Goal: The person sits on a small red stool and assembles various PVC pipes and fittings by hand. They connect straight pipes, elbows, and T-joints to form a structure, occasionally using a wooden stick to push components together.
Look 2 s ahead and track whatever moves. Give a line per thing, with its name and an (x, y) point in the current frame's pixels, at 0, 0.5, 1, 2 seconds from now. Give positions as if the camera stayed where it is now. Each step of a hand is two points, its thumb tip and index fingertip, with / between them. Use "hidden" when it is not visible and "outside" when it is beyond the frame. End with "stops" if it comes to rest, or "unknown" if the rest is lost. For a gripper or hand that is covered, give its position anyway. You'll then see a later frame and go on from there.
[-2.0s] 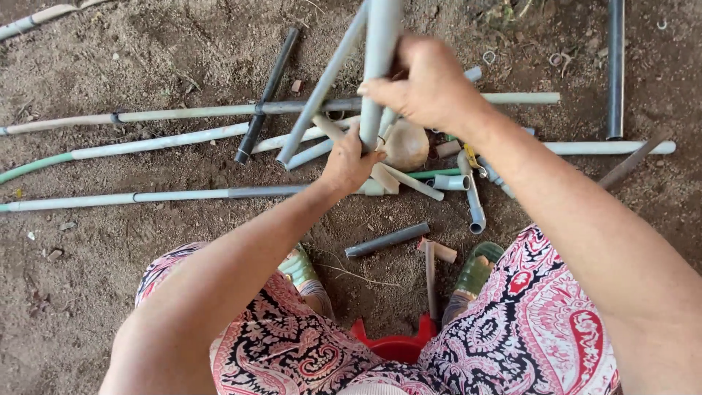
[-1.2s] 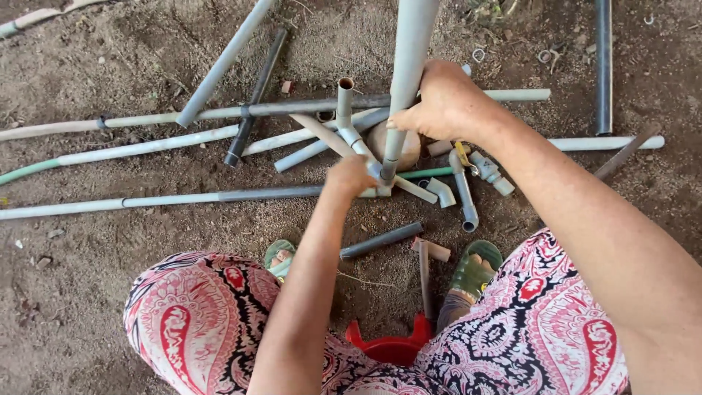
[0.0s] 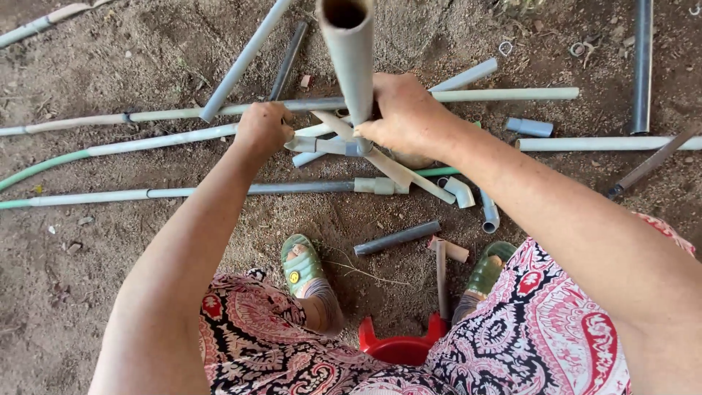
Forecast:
pale grey-green PVC pipe: (352, 66) (374, 84) (419, 79) (427, 78)
U-shaped grey elbow pipe assembly: (332, 146) (352, 163) (366, 161) (386, 172)
left hand: (289, 134)/(288, 125) (317, 160)/(315, 152) (342, 154)/(339, 143) (447, 115)/(429, 48)
right hand: (357, 135)/(356, 112) (376, 147)/(378, 126) (406, 137)/(413, 119) (417, 137)/(413, 120)

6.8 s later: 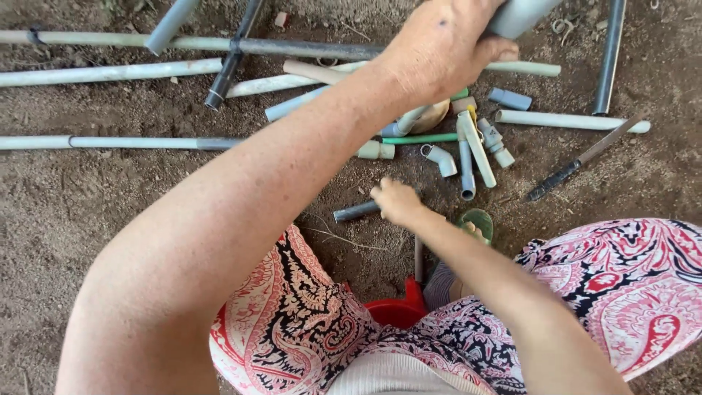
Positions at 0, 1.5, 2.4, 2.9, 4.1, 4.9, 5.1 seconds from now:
pale grey-green PVC pipe: (499, 27) (481, 80) (478, 81) outside outside outside outside
short dark grey pipe: (367, 208) hidden hidden hidden outside outside outside
beige pipe with red interior: (324, 75) (324, 75) (324, 75) (324, 75) (350, 91) (368, 98) (368, 98)
U-shaped grey elbow pipe assembly: (391, 129) (411, 144) (431, 118) hidden (501, 32) outside outside
left hand: (517, 51)/outside (530, 33)/outside (563, 14)/outside (559, 29)/outside (372, 101)/(377, 92) (239, 36)/(235, 9) (190, 26)/outside

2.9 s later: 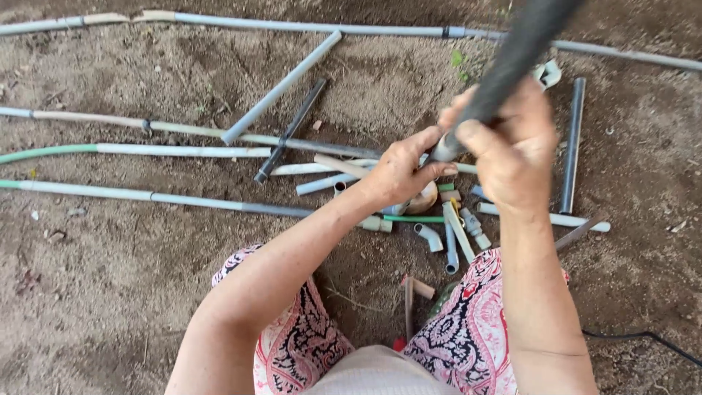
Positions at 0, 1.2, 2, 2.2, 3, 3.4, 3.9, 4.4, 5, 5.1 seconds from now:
pale grey-green PVC pipe: (442, 154) (443, 157) (442, 137) (443, 135) (445, 143) (449, 158) (451, 168) (441, 177) (430, 183) (431, 183)
blue-grey PVC pipe: (282, 87) (282, 87) (282, 87) (282, 87) (298, 23) outside outside outside (440, 33) (442, 54)
short dark grey pipe: (516, 60) (558, 82) (553, 143) (556, 152) (578, 104) (527, 85) (517, 89) (506, 90) (480, 98) (480, 97)
beige pipe with red interior: (349, 168) (359, 174) (372, 181) stops
U-shaped grey elbow pipe assembly: hidden (405, 176) (375, 140) (370, 135) (393, 153) (408, 189) (417, 199) (409, 203) (401, 200) (403, 201)
left hand: (453, 170)/(457, 131) (373, 184)/(379, 177) (282, 135)/(282, 117) (251, 126)/(240, 106) (293, 112)/(293, 127) (390, 34)/(390, 11) (470, 76)/(464, 21) (490, 100)/(488, 42) (486, 105)/(486, 54) (487, 106)/(489, 59)
right hand: (462, 127)/(490, 73) (455, 130)/(476, 130) (481, 131)/(503, 116) (490, 133)/(508, 116) (475, 128)/(499, 119) (443, 136)/(476, 116) (441, 143)/(468, 117) (429, 145)/(455, 122) (425, 142)/(448, 104) (423, 147)/(449, 107)

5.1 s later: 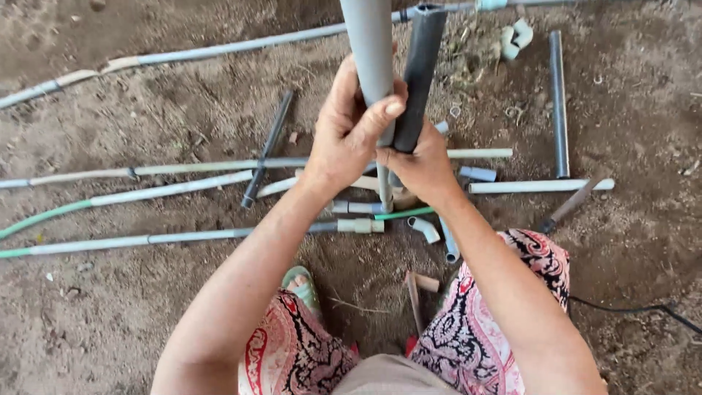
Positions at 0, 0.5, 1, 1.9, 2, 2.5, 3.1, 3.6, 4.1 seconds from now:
pale grey-green PVC pipe: (385, 184) (371, 167) (349, 190) (340, 192) (341, 193) (357, 190) (370, 173) (365, 171) (369, 175)
blue-grey PVC pipe: (371, 49) (350, 77) (341, 69) (342, 13) outside (327, 3) (197, 32) (105, 175) (137, 223)
short dark grey pipe: (417, 86) (414, 133) (402, 198) (412, 215) (414, 217) (420, 227) stops
beige pipe with red interior: (365, 183) (365, 183) (365, 183) (322, 177) (325, 174) outside (370, 38) (378, 51) (348, 42)
U-shaped grey elbow pipe assembly: (360, 207) (346, 209) (329, 209) (280, 183) (281, 185) (327, 222) (341, 221) (334, 227) (352, 218)
left hand: (398, 104)/(391, 54) (385, 101)/(363, 49) (386, 110)/(358, 45) (394, 109)/(370, 42) (392, 107)/(369, 43) (392, 107)/(366, 42) (326, 87)/(300, 52) (233, 118)/(206, 123) (372, 121)/(363, 100)
right hand: (368, 149)/(386, 103) (431, 170)/(441, 156) (432, 225)/(427, 213) (371, 159)/(368, 129) (371, 148)/(371, 118) (397, 106)/(411, 80) (352, 146)/(367, 108) (349, 147)/(363, 110) (349, 152)/(364, 93)

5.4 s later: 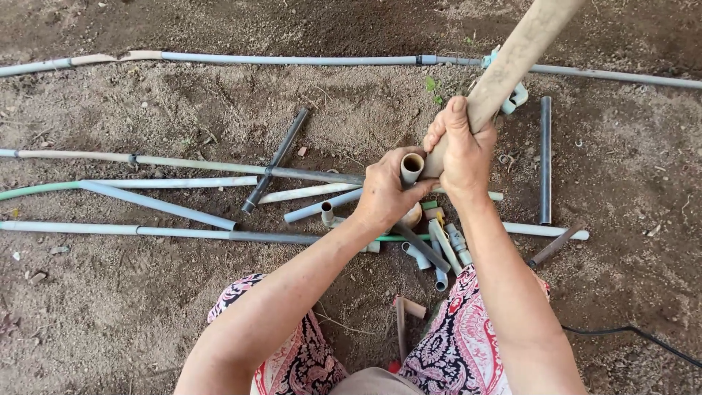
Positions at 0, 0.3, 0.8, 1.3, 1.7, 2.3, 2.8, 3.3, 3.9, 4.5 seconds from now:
pale grey-green PVC pipe: (410, 176) (409, 177) (412, 182) (419, 185) (418, 184) (426, 189) (432, 193) (427, 191) (417, 185) (417, 177)
beige pipe with red interior: (499, 79) (470, 74) (476, 82) (491, 93) (490, 75) (521, 99) (544, 110) (533, 103) (472, 94) (580, 107)
left hand: (437, 182)/(420, 153) (429, 183)/(418, 154) (432, 185)/(426, 166) (440, 197)/(430, 177) (440, 199)/(429, 179) (444, 210)/(433, 183) (442, 215)/(439, 189) (438, 212)/(441, 178) (438, 201)/(428, 180) (435, 196)/(421, 173)
right hand: (461, 93)/(440, 127) (427, 110)/(422, 133) (419, 122)/(427, 145) (447, 107)/(442, 128) (438, 108)/(437, 135) (459, 109)/(459, 132) (498, 99)/(496, 120) (498, 101)/(498, 132) (428, 128)/(433, 150) (539, 94)/(513, 117)

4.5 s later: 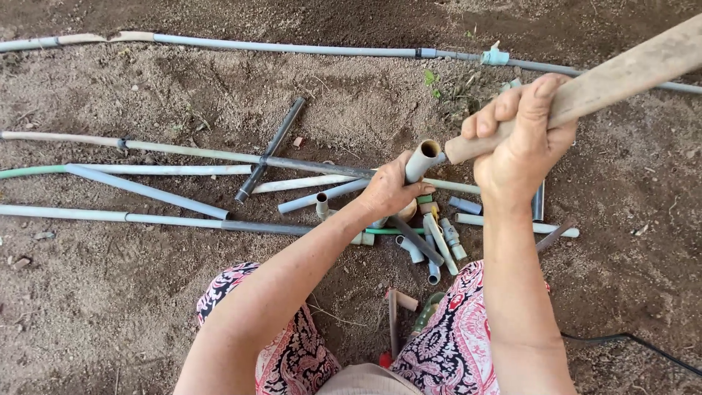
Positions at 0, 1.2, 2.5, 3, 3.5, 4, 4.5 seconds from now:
pale grey-green PVC pipe: (416, 169) (428, 174) (360, 145) (313, 129) (340, 128) stops
beige pipe with red interior: (587, 97) (520, 104) (446, 121) (443, 124) (454, 129) (436, 142) (405, 170)
U-shaped grey elbow pipe assembly: (331, 214) (332, 217) (350, 220) stops
left hand: (433, 189)/(419, 165) (451, 180)/(451, 153) (338, 92)/(342, 74) (347, 97)/(330, 95) (371, 116)/(355, 110) stops
right hand: (547, 82)/(518, 107) (473, 98)/(478, 103) (424, 125)/(422, 137) (403, 169)/(407, 166) (400, 180)/(404, 182) (392, 188)/(394, 188) (385, 199)/(388, 195)

